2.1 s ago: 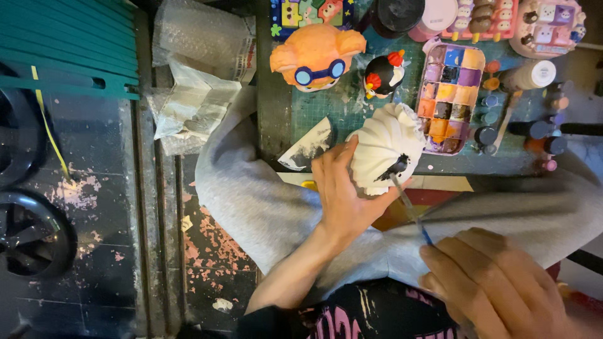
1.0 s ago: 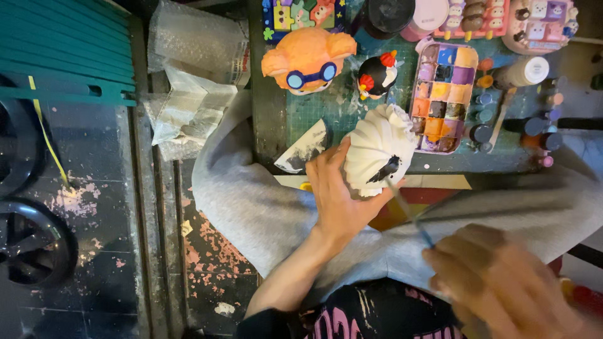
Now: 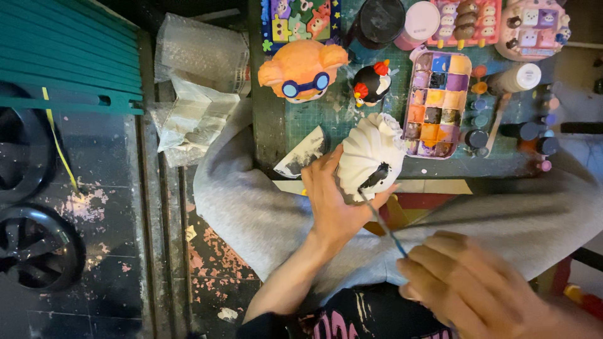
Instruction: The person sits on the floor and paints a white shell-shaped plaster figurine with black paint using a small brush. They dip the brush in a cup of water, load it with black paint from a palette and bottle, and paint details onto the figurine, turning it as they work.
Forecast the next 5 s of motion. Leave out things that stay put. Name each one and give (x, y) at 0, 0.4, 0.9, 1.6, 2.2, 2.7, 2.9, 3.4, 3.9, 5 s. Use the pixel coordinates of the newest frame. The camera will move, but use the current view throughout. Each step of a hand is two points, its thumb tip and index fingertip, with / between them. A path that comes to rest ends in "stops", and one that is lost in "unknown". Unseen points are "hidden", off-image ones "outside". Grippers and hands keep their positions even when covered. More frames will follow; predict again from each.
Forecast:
small blue-handled paintbrush: (400, 249) (416, 239) (425, 247) (461, 201) (461, 222) (470, 180) (466, 163) (456, 172) (438, 174) (483, 197)
right hand: (414, 282)/(412, 259) (421, 271)/(424, 253) (446, 281)/(449, 265) (519, 207)/(494, 205) (455, 238)/(452, 228) (532, 170)/(495, 188) (517, 154)/(488, 169) (495, 177)/(480, 177) (470, 172)/(454, 178) (538, 199)/(507, 201)

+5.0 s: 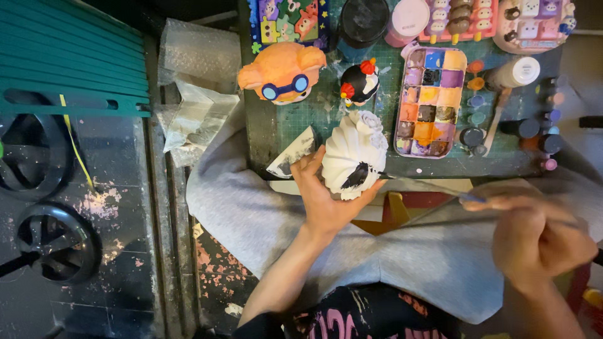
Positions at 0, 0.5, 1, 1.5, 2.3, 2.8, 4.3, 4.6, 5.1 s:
small blue-handled paintbrush: (471, 199) (441, 219) (439, 216) (443, 207) (439, 215) (426, 220) (450, 209) (456, 219) (499, 90)
left hand: (378, 181)/(321, 150) (376, 183)/(321, 148) (377, 182)/(322, 150) (377, 182)/(320, 150) (375, 182)/(321, 149) (377, 182)/(321, 147) (376, 183)/(321, 148) (374, 186)/(318, 152) (375, 194)/(319, 158)
right hand: (527, 201)/(496, 203) (462, 219)/(454, 210) (463, 227)/(457, 225) (465, 220)/(462, 216) (462, 223)/(452, 217) (441, 239)/(431, 230) (475, 207)/(467, 204) (496, 220)/(487, 214) (519, 85)/(506, 91)

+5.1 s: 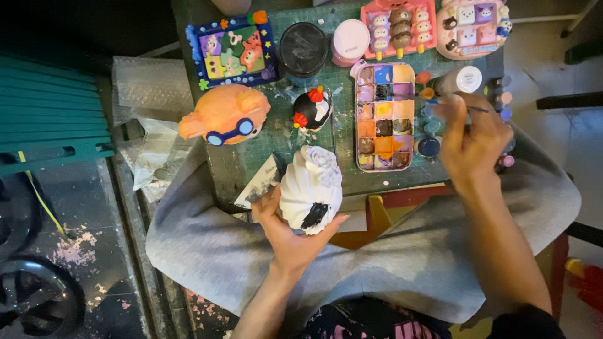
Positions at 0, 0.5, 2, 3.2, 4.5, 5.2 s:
small blue-handled paintbrush: (443, 102) (426, 100) (389, 211) (358, 223) (362, 204) (318, 174)
left hand: (341, 216)/(280, 191) (338, 217)/(276, 192) (345, 209)/(272, 174) (342, 208)/(272, 175) stops
right hand: (459, 97)/(450, 102) (433, 95)/(428, 99) (427, 205)/(418, 204) (383, 225)/(377, 221) (387, 203)/(382, 203) (312, 166)/(314, 154)

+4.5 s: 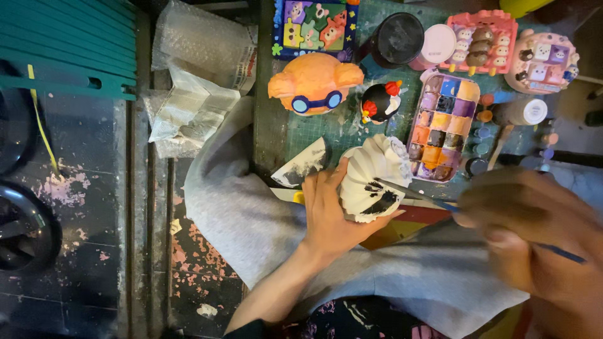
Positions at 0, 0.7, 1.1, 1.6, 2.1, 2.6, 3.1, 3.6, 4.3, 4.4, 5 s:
small blue-handled paintbrush: (459, 211) (438, 173) (438, 236) (449, 236) (465, 232) (472, 235) (466, 242) (462, 239) (475, 230) (454, 235) (456, 234)
right hand: (491, 214)/(482, 214) (429, 163)/(441, 153) (459, 261)/(455, 235) (454, 270)/(447, 243) (473, 239)/(468, 232) (486, 234)/(475, 231) (478, 244)/(473, 235) (483, 244)/(474, 239) (477, 226)/(469, 222) (466, 240)/(465, 227) (452, 248)/(456, 236)

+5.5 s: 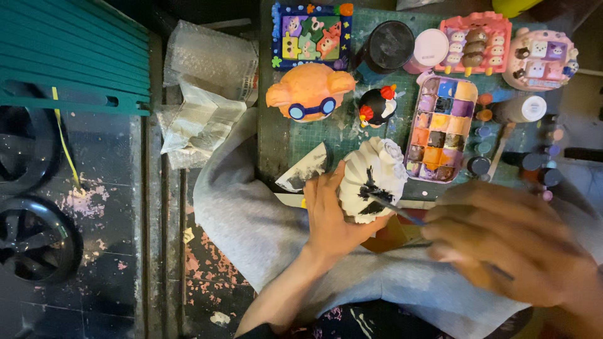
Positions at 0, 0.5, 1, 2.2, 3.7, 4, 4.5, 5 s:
small blue-handled paintbrush: (428, 227) (453, 224) (453, 237) (446, 107) (416, 274) (450, 255) (461, 257) (444, 241)
right hand: (435, 242)/(446, 223) (471, 238)/(465, 225) (465, 252)/(463, 234) (423, 123)/(423, 131) (428, 312)/(445, 292) (445, 284)/(455, 265) (459, 274)/(467, 254) (452, 254)/(462, 242)

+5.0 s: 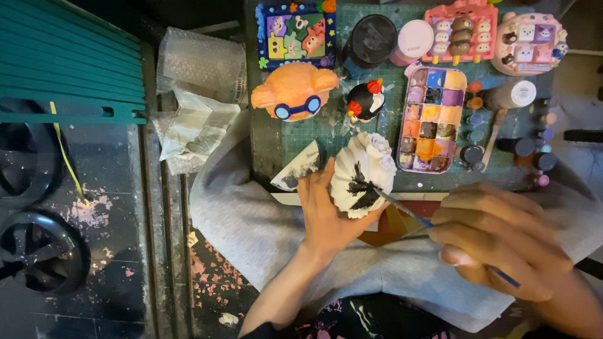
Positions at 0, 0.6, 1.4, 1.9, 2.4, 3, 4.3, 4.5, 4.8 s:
white shell-shaped plaster figurine: (363, 174) (363, 174) (363, 172) (364, 172) (363, 172) (363, 172) (362, 162) stops
small blue-handled paintbrush: (432, 226) (438, 213) (432, 216) (453, 202) (453, 198) (455, 188) outside outside outside
left hand: (381, 202)/(330, 162) (382, 204)/(330, 161) (384, 201)/(331, 159) (385, 201)/(330, 159) (383, 200)/(331, 159) (384, 201)/(331, 160) (381, 188)/(330, 143) stops
right hand: (439, 238)/(448, 226) (439, 211)/(442, 208) (425, 218)/(435, 208) (496, 208)/(479, 201) (493, 203)/(469, 199) (507, 187)/(480, 190) outside outside outside

